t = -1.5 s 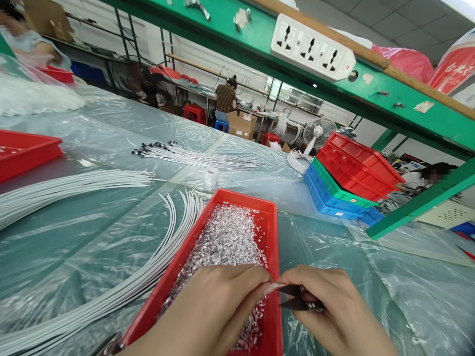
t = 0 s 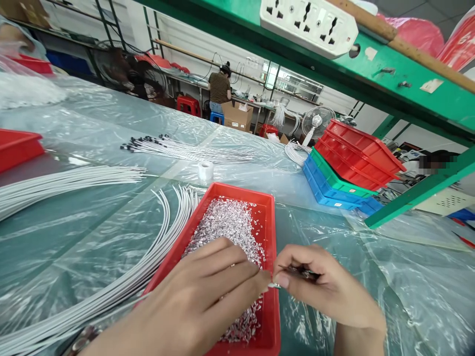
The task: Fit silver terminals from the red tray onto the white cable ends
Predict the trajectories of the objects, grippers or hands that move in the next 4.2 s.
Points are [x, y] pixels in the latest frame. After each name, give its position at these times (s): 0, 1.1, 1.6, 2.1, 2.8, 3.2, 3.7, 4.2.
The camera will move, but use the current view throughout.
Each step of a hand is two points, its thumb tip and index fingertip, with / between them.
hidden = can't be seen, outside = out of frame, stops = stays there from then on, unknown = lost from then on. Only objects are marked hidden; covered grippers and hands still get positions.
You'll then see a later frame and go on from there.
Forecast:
black thread snips: [304, 273] [295, 284] [287, 260] [275, 262] [266, 269] [252, 275] [312, 298] [303, 298]
white cable: [272, 286] [242, 268] [240, 259] [241, 266] [136, 318] [71, 338] [120, 327] [135, 323]
left hand: [251, 286]/[273, 284] [264, 262]/[266, 288] [255, 248]/[259, 265] [253, 254]/[257, 268] [250, 268]/[262, 273] [233, 299]/[247, 296] [247, 275]/[261, 282] [244, 273]/[258, 288]
right hand: [274, 279]/[282, 292] [284, 272]/[272, 277] [269, 261]/[263, 247] [268, 256]/[258, 249] [269, 265]/[258, 253] [256, 275]/[246, 259] [281, 274]/[270, 267] [279, 281]/[272, 284]

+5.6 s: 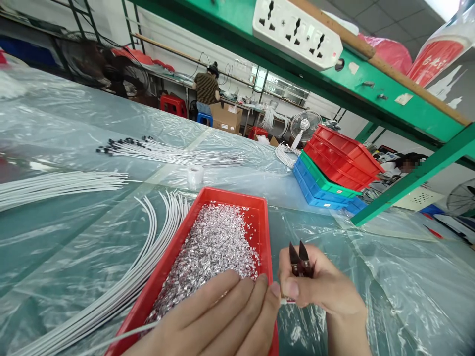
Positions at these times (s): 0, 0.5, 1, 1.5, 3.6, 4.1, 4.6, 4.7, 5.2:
black thread snips: [301, 263] [317, 293] [316, 294] [318, 298] [293, 328] [301, 323] [310, 317] [305, 298] [273, 268]
white cable: [148, 327] [264, 275] [267, 277] [266, 277] hidden hidden hidden hidden hidden
right hand: [280, 290]/[289, 297] [277, 279]/[277, 277] [281, 276]/[279, 288] [276, 280]/[278, 294] [277, 328]/[279, 327] unknown

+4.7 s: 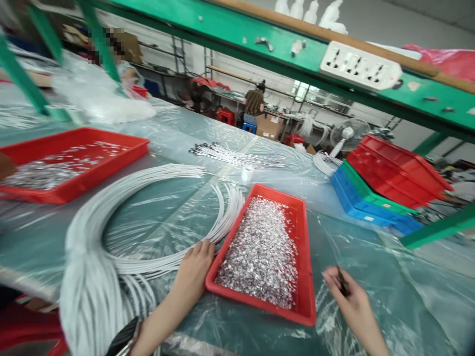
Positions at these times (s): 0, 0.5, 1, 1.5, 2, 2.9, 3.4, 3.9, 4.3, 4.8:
black thread snips: [343, 283] [316, 250] [321, 226] [339, 231] [344, 233] [321, 234] [323, 232] [326, 237] [320, 239] [354, 249]
white cable: hidden [208, 210] [267, 180] [314, 223] [320, 226] [291, 231] [250, 235] [249, 236] [249, 232] [249, 230]
left hand: [210, 254]/[213, 256] [213, 224]/[204, 232] [274, 187]/[272, 203] [315, 220]/[309, 243] [323, 222]/[305, 249] [317, 227]/[320, 245] [312, 230]/[320, 234] [311, 244]/[316, 234] [309, 231]/[309, 228] [310, 223]/[314, 229]
right hand: [325, 274]/[323, 279] [303, 241]/[300, 249] [306, 214]/[299, 225] [315, 222]/[310, 215] [320, 226]/[316, 219] [328, 228]/[310, 225] [330, 223]/[314, 223] [332, 224]/[315, 226] [324, 227]/[303, 229] [324, 233]/[326, 220]

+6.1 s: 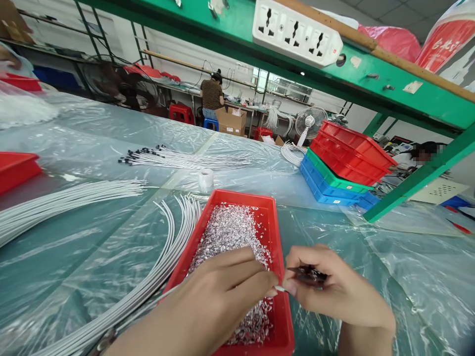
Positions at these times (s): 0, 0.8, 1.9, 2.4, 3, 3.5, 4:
black thread snips: [308, 276] [314, 286] [283, 265] [283, 273] [275, 269] [325, 291] [308, 264]
white cable: [169, 292] [241, 272] [159, 299] [149, 301] [136, 303] [158, 295] [276, 289]
left hand: [270, 285]/[278, 296] [269, 253]/[261, 287] [262, 269]/[270, 265] unknown
right hand: [290, 285]/[302, 293] [291, 274]/[284, 285] [288, 262]/[258, 259] [285, 268]/[252, 271] [275, 265]/[263, 275] [293, 265]/[283, 264] [276, 289]/[295, 290]

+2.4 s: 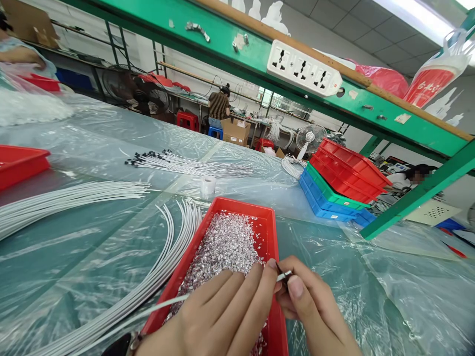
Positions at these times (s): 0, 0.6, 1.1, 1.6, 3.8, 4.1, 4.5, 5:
black thread snips: [286, 281] [278, 277] [324, 299] [308, 274] hidden hidden [311, 276] [314, 278]
white cable: [168, 297] [158, 298] [174, 293] [278, 297] hidden [269, 269] [268, 264] [268, 262]
right hand: [289, 275]/[254, 279] [279, 272]/[266, 283] [295, 274]/[287, 271] [279, 296]/[296, 299] unknown

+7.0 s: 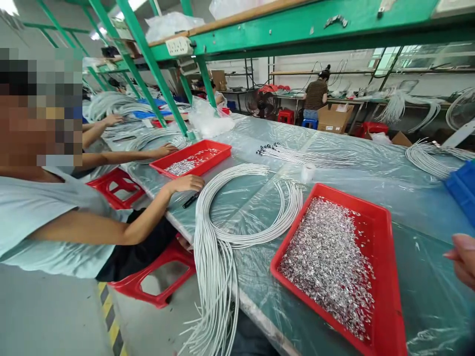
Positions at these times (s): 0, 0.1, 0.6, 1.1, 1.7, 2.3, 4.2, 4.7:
black thread snips: hidden hidden hidden outside outside [474, 286] outside [463, 320]
white cable: hidden hidden hidden hidden [302, 200] [409, 253] [416, 265] [404, 272]

